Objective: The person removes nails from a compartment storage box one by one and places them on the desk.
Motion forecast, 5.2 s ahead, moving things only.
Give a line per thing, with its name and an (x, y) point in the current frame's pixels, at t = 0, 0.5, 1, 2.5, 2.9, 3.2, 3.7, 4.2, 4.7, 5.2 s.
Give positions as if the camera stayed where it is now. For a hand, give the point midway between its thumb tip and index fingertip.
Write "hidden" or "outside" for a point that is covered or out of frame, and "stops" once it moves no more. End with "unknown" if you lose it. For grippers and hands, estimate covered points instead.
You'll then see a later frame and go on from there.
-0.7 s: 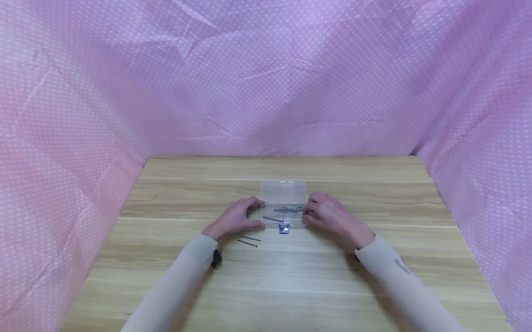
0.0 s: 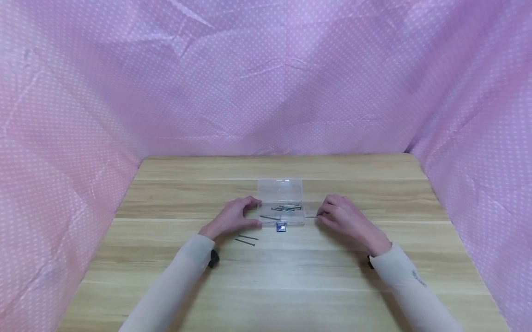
metal nail: (313, 217) (322, 219) (326, 220) stops
right hand: (319, 220) (328, 221) (331, 220) (322, 209) (302, 216) (294, 219) (290, 221) (291, 224) (292, 222) (297, 222)

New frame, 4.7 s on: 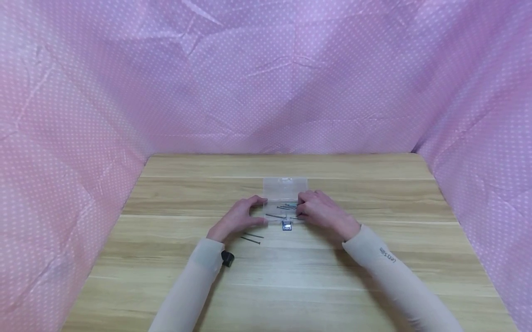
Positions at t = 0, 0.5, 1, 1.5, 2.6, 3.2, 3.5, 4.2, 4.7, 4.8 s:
metal nail: hidden (296, 218) (298, 218) (296, 219) (307, 213) (324, 210) (329, 211) (332, 216) stops
right hand: (298, 220) (302, 221) (300, 221) (300, 219) (312, 215) (331, 213) (335, 214) (337, 218) stops

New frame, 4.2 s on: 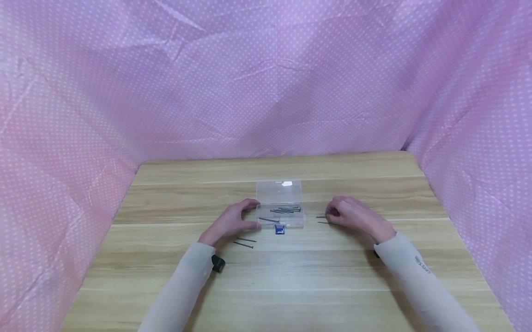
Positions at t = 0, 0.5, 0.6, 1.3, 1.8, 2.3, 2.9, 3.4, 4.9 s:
right hand: (328, 219) (329, 220) (329, 219) (327, 213) (313, 208) (300, 209) (290, 206) (289, 209) (287, 212)

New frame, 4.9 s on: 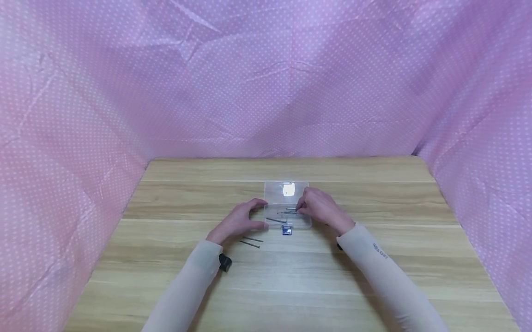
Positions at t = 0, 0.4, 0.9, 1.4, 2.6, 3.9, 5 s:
metal nail: (292, 209) (292, 209) (292, 210) (293, 208) (303, 207) (322, 213) (337, 226)
right hand: (296, 215) (296, 213) (296, 213) (297, 212) (310, 210) (329, 217) (345, 228)

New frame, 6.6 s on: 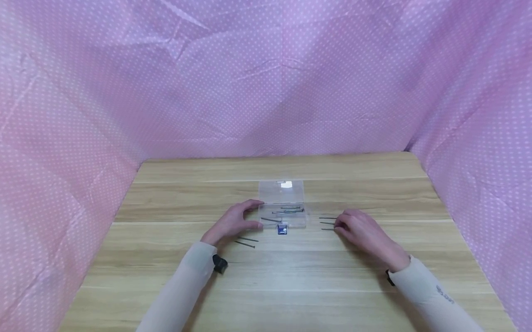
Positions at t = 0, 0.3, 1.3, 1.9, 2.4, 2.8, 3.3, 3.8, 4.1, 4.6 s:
right hand: (336, 231) (336, 230) (325, 223) (307, 213) (301, 210) (300, 209) (299, 210) stops

